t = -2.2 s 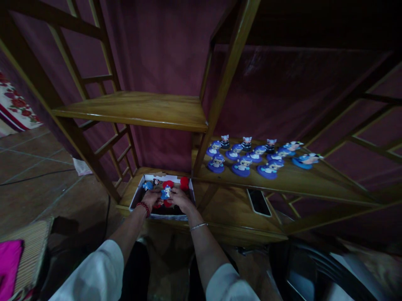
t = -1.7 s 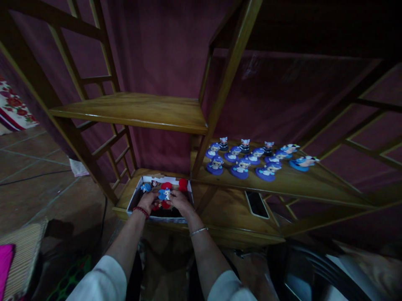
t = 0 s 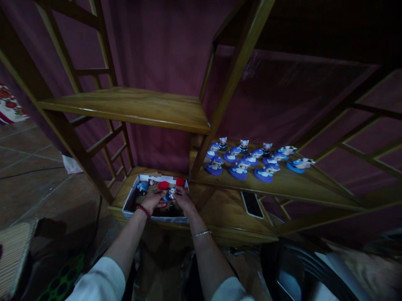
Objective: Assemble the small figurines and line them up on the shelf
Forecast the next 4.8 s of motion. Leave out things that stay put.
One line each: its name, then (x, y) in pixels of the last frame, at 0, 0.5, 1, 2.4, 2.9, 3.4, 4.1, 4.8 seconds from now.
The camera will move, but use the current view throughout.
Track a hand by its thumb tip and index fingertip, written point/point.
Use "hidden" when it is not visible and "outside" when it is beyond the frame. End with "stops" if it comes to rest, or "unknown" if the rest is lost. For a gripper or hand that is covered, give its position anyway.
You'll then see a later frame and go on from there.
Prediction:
round light blue figurine base: (168, 198) (172, 200) (173, 201) (167, 199) (165, 193) (157, 192) (168, 194) (168, 191)
left hand: (167, 191)/(166, 192) (174, 194)/(172, 193) (174, 195)/(174, 193) (169, 195)/(169, 191) (165, 193)/(165, 188) (158, 191)/(157, 186) (168, 193)/(167, 188) (169, 192)/(168, 186)

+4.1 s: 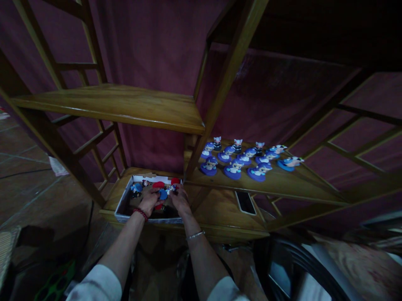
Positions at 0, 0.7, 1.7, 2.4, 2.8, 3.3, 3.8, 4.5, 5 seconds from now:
right hand: (172, 191)/(172, 186) (169, 190)/(169, 187) (169, 189)/(171, 181) (168, 190)/(166, 181) stops

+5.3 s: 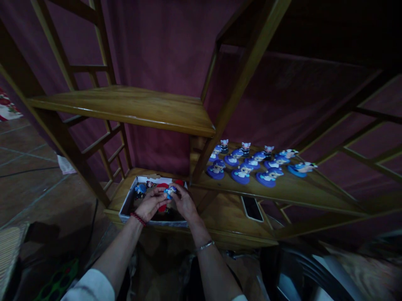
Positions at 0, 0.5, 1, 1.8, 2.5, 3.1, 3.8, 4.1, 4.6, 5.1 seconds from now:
small white and purple figurine: (171, 190) (170, 190) (168, 188) (168, 193) (168, 189) (167, 192) (165, 189) (166, 190) (165, 194) (167, 200)
round light blue figurine base: (168, 194) (168, 194) (167, 192) (167, 199) (166, 194) (166, 197) (165, 194) (165, 196) (165, 199) (166, 206)
left hand: (167, 195)/(166, 190) (167, 196)/(167, 190) (168, 196)/(168, 188) (167, 200)/(167, 194) (167, 197)/(167, 189) (167, 200)/(168, 189) (165, 197)/(166, 187) (165, 198)/(165, 188) (164, 201)/(164, 194) (166, 209)/(167, 202)
right hand: (172, 193)/(169, 185) (172, 195)/(170, 180) (169, 193)/(169, 184) (171, 195)/(166, 189) (171, 194)/(168, 184) (170, 195)/(166, 193) (170, 193)/(167, 186) (170, 193)/(166, 186) (166, 202)/(165, 192) (167, 212)/(166, 200)

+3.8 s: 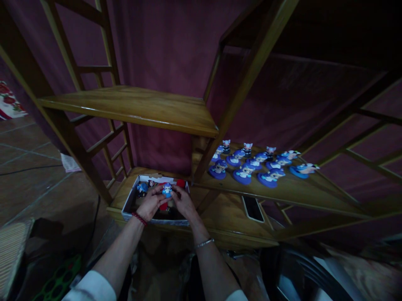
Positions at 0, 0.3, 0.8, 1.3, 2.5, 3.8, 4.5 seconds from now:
small white and purple figurine: (167, 188) (168, 189) (167, 192) (169, 198) (205, 227) (295, 241) (333, 232)
round light blue figurine base: (167, 193) (167, 194) (167, 198) (168, 204) (203, 236) (291, 250) (330, 242)
left hand: (167, 196)/(168, 186) (167, 197)/(167, 187) (166, 200)/(166, 193) (168, 207)/(169, 201) (205, 238)/(192, 226) (275, 254)/(280, 240) (308, 250)/(310, 231)
right hand: (172, 192)/(168, 185) (171, 192)/(168, 185) (168, 200)/(167, 191) (168, 210)/(167, 199) (206, 249)/(200, 226) (302, 265)/(288, 237) (342, 257)/(326, 230)

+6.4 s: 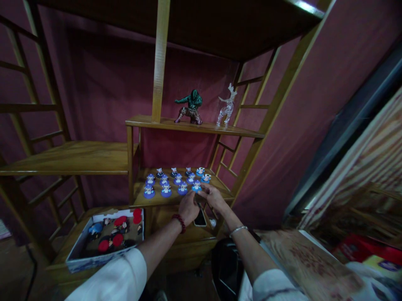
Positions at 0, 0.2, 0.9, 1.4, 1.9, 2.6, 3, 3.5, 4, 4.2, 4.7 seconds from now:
left hand: (195, 204)/(201, 192) (195, 205)/(200, 192) (195, 209)/(199, 192) stops

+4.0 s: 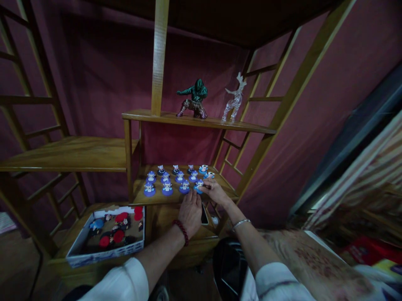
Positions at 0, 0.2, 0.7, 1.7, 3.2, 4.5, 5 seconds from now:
left hand: (198, 210)/(199, 196) (198, 211)/(199, 195) (197, 211)/(200, 196) (198, 213)/(199, 195) (199, 214)/(201, 196) (201, 217)/(202, 196) (199, 219)/(201, 196)

